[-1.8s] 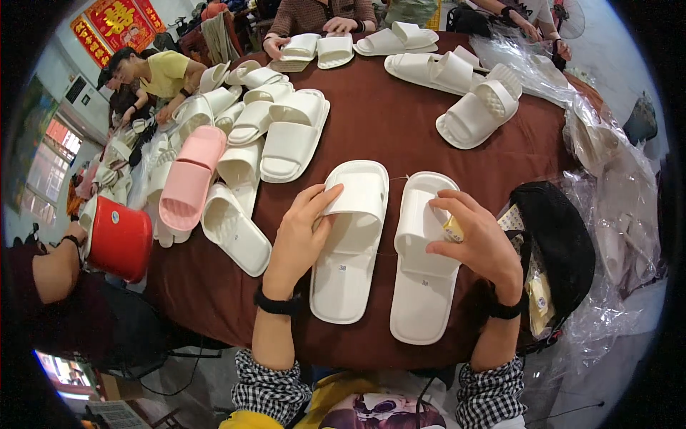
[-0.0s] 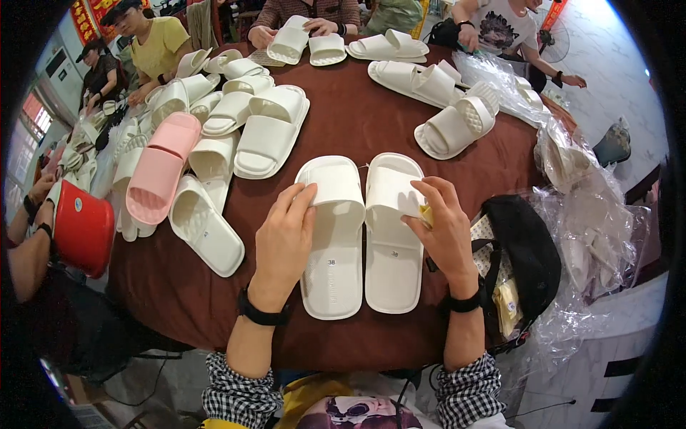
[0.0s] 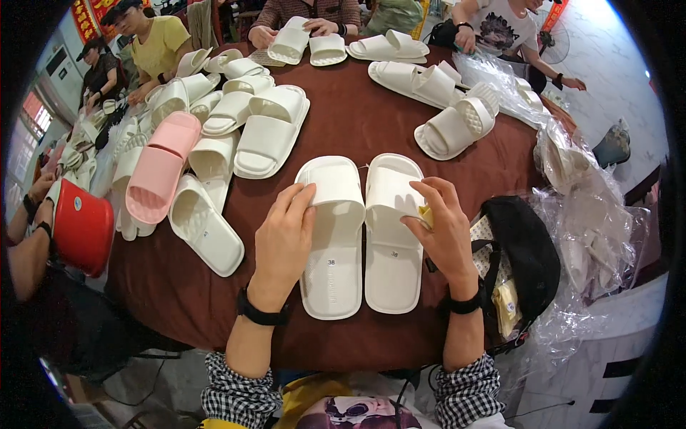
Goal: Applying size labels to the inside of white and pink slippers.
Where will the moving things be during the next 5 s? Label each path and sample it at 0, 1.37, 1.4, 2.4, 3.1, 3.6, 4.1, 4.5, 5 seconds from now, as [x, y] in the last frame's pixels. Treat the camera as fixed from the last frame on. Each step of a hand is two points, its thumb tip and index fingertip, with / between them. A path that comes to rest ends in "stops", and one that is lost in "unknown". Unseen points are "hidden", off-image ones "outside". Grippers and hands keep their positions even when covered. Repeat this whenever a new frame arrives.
yellow strip of size stickers: [426, 214] [403, 260] [397, 261] [362, 259] [363, 257] [379, 252] [381, 255] [369, 225] [367, 226]
left hand: [309, 210]/[311, 187] [325, 210]/[321, 190] [325, 210]/[321, 189] [334, 213]/[325, 196] [331, 215]/[325, 192] [362, 248]/[377, 225] [366, 266]/[382, 245] [342, 236]/[345, 209] [350, 242]/[355, 220]
right hand: [412, 214]/[418, 187] [384, 264]/[387, 254] [379, 266]/[382, 255] [356, 262]/[353, 252] [351, 259]/[351, 246] [361, 263]/[362, 212] [364, 283]/[364, 208] [375, 247]/[382, 202] [375, 236]/[381, 205]

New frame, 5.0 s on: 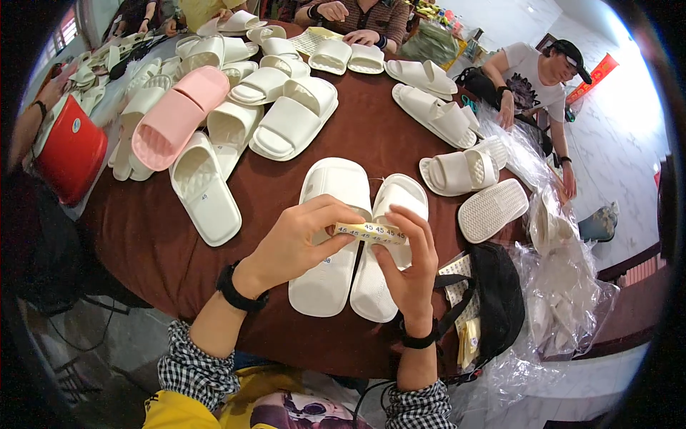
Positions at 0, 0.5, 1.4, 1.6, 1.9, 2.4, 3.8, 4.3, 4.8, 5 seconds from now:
yellow strip of size stickers: [370, 233] [366, 238] [368, 212] [369, 213] [369, 214] [370, 215] [371, 218] [370, 219] hidden hidden
left hand: [350, 244]/[361, 224] [353, 247]/[365, 231] [344, 219]/[354, 200] [347, 219]/[355, 202] unknown
right hand: [373, 244]/[389, 218] [374, 246]/[378, 239] [393, 260]/[397, 256] [394, 265]/[397, 259] [392, 270]/[396, 262] [391, 266]/[399, 258] [390, 268]/[397, 261] [388, 260]/[396, 254] stops

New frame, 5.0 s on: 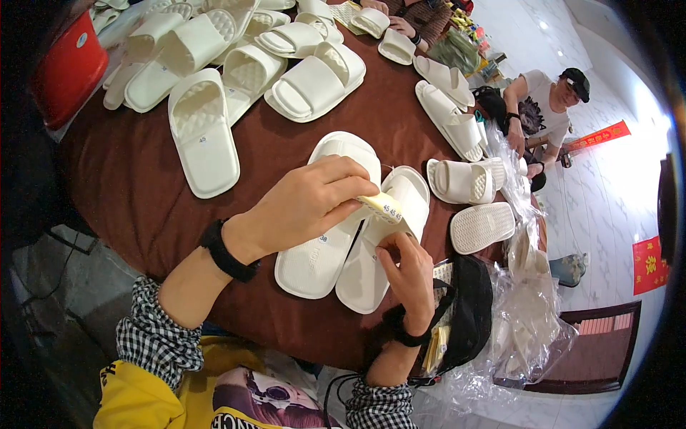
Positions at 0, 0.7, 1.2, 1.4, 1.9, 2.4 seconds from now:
white slipper: [329, 220] [329, 220] [329, 220] [329, 220] [331, 214] [326, 206]
yellow strip of size stickers: hidden hidden [381, 243] [379, 254] [427, 230] [407, 234]
right hand: [381, 251]/[388, 246] [379, 259]/[388, 249] [362, 258]/[396, 212] [361, 255]/[378, 218] [412, 234]/[424, 222] [395, 244]/[416, 211]

